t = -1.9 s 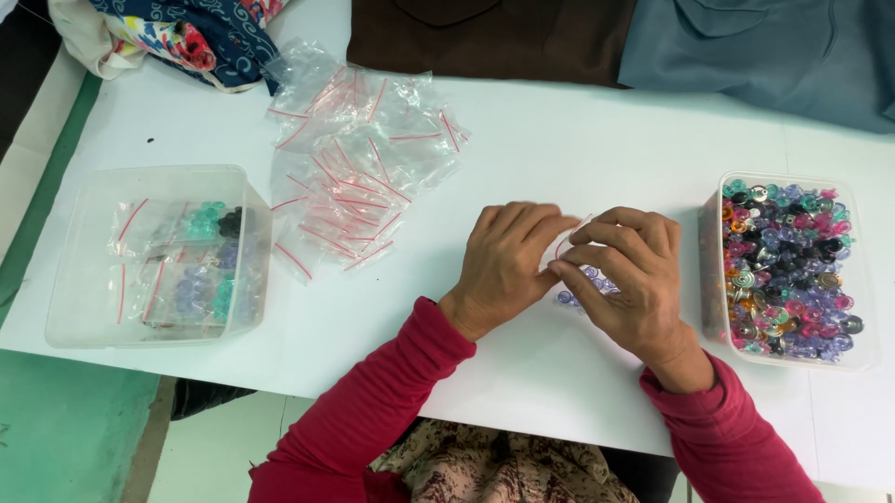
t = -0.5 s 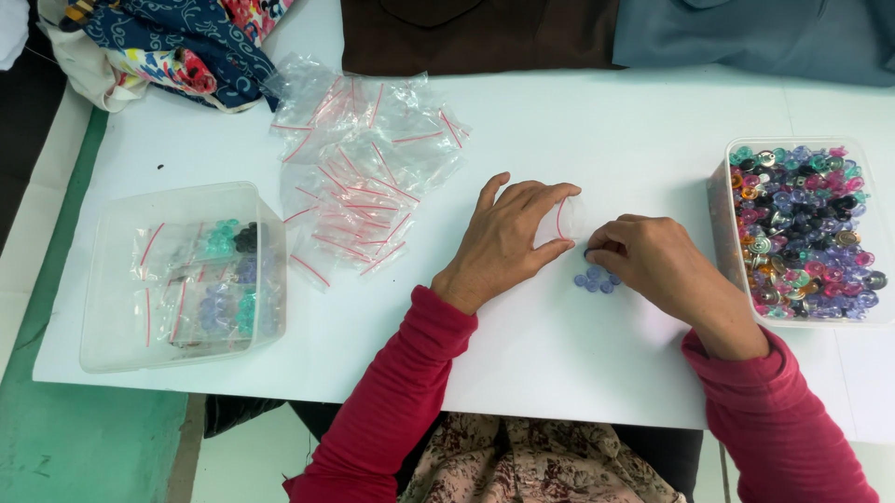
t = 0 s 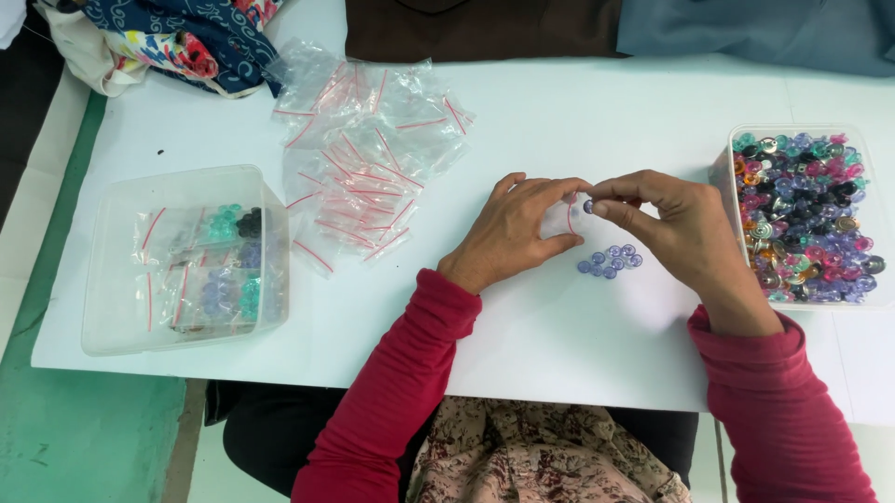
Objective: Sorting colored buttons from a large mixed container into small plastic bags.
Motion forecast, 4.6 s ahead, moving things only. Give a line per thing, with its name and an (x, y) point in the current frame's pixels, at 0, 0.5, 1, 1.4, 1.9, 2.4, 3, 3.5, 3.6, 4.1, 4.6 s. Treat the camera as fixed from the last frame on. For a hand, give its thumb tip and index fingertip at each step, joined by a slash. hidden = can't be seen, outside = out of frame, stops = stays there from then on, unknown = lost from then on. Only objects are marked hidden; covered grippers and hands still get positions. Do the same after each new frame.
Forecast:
pinch of purple buttons: (631, 256) (625, 256) (609, 228) hidden hidden hidden hidden hidden hidden hidden hidden
pinch of purple buttons: (589, 268) (589, 268) (589, 268) (589, 268) (589, 268) (589, 268) (612, 225) hidden hidden hidden hidden
pinch of purple buttons: (613, 270) (613, 270) (613, 270) (613, 270) (613, 270) (613, 270) (613, 270) (613, 270) (597, 275) (602, 225) hidden
left hand: (578, 241)/(586, 190) (569, 227)/(572, 176) (580, 248)/(588, 191) (578, 244)/(582, 186) (579, 247)/(581, 189) (585, 245)/(587, 185) (587, 252)/(590, 193) (581, 243)/(580, 183) (582, 244)/(580, 184) (587, 253)/(589, 199) (587, 249)/(590, 189)
right hand: (598, 208)/(592, 196) (621, 270)/(610, 249) (604, 240)/(599, 214) (612, 266)/(601, 250) (607, 254)/(599, 243) (608, 263)/(602, 246) (610, 244)/(607, 221) (609, 297)/(599, 268) (602, 293)/(594, 279) (602, 247)/(604, 228) (605, 289)/(604, 259)

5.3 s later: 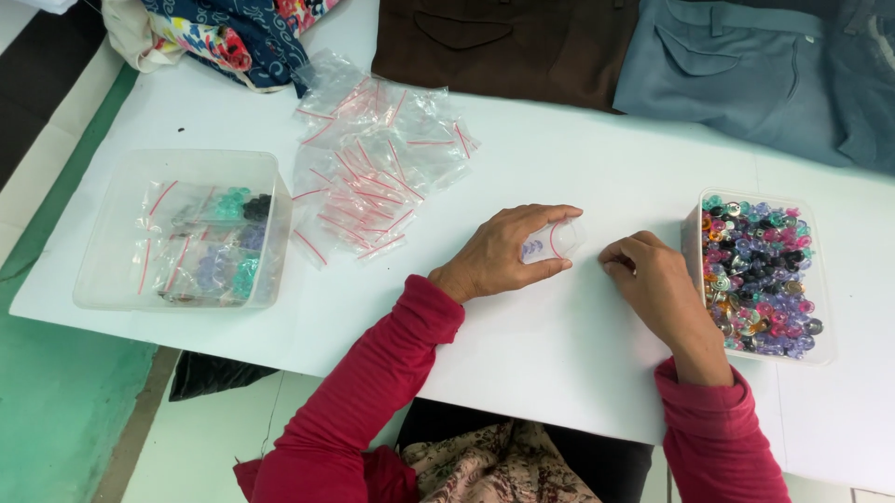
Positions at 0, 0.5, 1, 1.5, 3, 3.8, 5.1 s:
small clear zip bag with red seal: (554, 242) (557, 246) (556, 250) (590, 228) (580, 242) (586, 241) (564, 246)
left hand: (569, 265)/(575, 211) (565, 261)/(580, 226) (550, 229)/(596, 225) (570, 237)/(565, 236) (561, 240)/(553, 244) (569, 254)/(553, 257) (561, 240)/(552, 247)
right hand: (611, 269)/(606, 263) (619, 241)/(616, 223) (558, 265)/(558, 256) (575, 239)/(577, 236) (564, 253)/(566, 260) (590, 240)/(591, 250) (579, 249)/(580, 260)

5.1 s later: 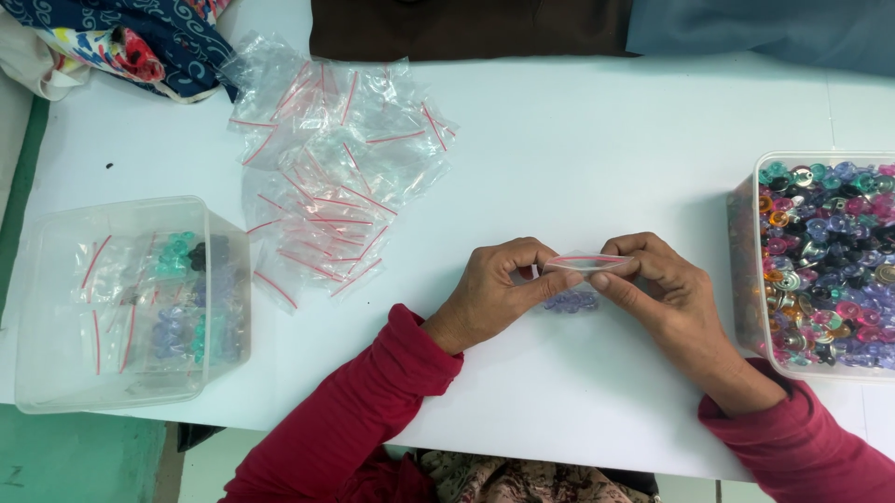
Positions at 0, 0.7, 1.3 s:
small clear zip bag with red seal: (578, 279) (572, 306) (573, 310)

